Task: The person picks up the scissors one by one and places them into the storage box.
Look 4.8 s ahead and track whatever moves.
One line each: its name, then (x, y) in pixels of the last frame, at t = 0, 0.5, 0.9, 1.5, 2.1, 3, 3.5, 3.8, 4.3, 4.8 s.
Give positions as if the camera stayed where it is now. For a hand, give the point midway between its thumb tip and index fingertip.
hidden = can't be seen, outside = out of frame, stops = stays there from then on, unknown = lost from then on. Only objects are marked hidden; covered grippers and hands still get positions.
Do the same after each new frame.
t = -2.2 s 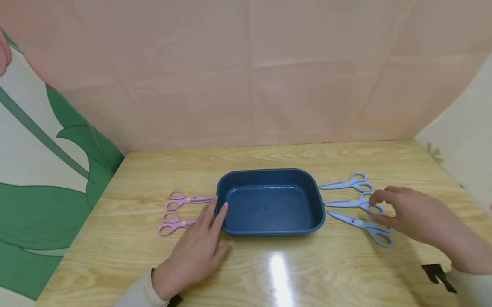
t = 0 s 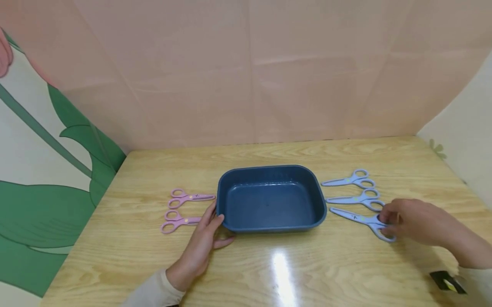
right hand: (390, 230) (393, 225) (392, 221) (392, 217) (391, 216) (390, 217) (389, 218) (388, 215) (389, 216) (389, 212)

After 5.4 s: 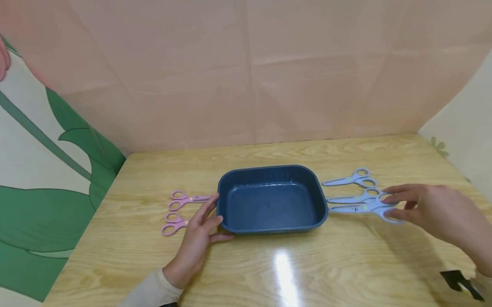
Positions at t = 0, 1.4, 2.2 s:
light blue scissors: (367, 208) (367, 193) (344, 178)
right hand: (392, 205) (398, 197) (372, 179)

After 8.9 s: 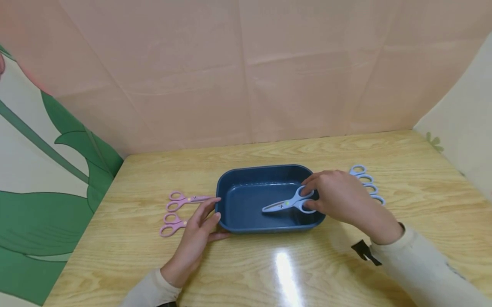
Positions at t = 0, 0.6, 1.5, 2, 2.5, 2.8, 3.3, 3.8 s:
light blue scissors: (290, 203) (289, 205) (288, 207) (286, 207) (284, 208) stops

